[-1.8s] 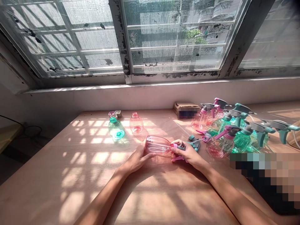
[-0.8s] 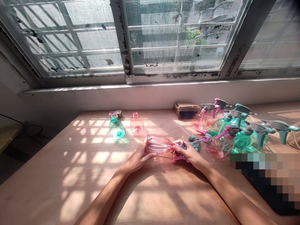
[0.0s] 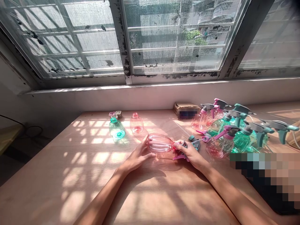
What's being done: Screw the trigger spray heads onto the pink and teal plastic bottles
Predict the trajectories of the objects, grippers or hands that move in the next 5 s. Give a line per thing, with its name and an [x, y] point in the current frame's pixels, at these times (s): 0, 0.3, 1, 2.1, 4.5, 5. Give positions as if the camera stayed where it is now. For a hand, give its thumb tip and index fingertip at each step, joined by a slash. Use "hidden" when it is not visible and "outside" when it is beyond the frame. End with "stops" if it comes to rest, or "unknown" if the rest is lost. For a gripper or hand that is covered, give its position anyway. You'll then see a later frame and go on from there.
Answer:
pink plastic bottle: [161, 144] [160, 145] [159, 146] [161, 147] [177, 139] [193, 131]
pink and grey spray head: [181, 149] [181, 150] [180, 151] [180, 153] [195, 123] [204, 118]
teal and grey spray head: [195, 143] [195, 143] [195, 143] [195, 143] [159, 158] [161, 156]
left hand: [156, 153]/[152, 134] [156, 154]/[152, 136] [154, 152]/[150, 135] [157, 150]/[150, 135] [166, 163]/[164, 153] [162, 156]/[162, 155]
right hand: [173, 143]/[173, 149] [172, 144]/[173, 149] [172, 146]/[172, 149] [172, 144]/[173, 148] [184, 127]/[188, 126] [193, 126]/[200, 121]

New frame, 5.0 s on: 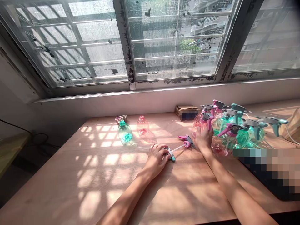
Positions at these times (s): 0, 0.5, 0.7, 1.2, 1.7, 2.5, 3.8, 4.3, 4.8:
pink plastic bottle: [199, 128] [208, 126] [208, 126] [208, 126] [208, 126] [211, 117] [207, 126] stops
pink and grey spray head: [207, 117] [219, 114] stops
teal and grey spray head: [169, 154] [170, 153] [171, 152] [172, 151] [171, 144] [171, 141] [173, 141] [174, 141] [171, 142]
left hand: [170, 155]/[170, 154] [168, 154]/[170, 153] [168, 153]/[169, 153] [166, 150]/[167, 150] [166, 147]/[166, 145] [165, 146]/[167, 142] stops
right hand: [196, 125]/[203, 121] [185, 135]/[193, 127] [177, 135]/[182, 125] [181, 128]/[184, 122] [176, 131]/[177, 127] [194, 130]/[192, 125] unknown

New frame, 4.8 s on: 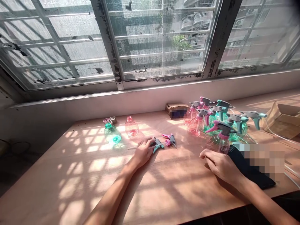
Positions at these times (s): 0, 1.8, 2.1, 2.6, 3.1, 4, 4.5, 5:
pink plastic bottle: [132, 128] [133, 127] [138, 127] [161, 135] [148, 130] [154, 135] stops
pink and grey spray head: [170, 140] hidden [173, 124] [177, 123] [177, 123] [170, 134] stops
teal and grey spray head: [157, 144] [129, 149] stops
left hand: [156, 148]/[157, 142] [136, 130]/[131, 123] [139, 130]/[136, 121] [158, 143]/[154, 128] [149, 137]/[144, 126] [155, 140]/[150, 129] [154, 140]/[150, 130] [152, 137]/[149, 131]

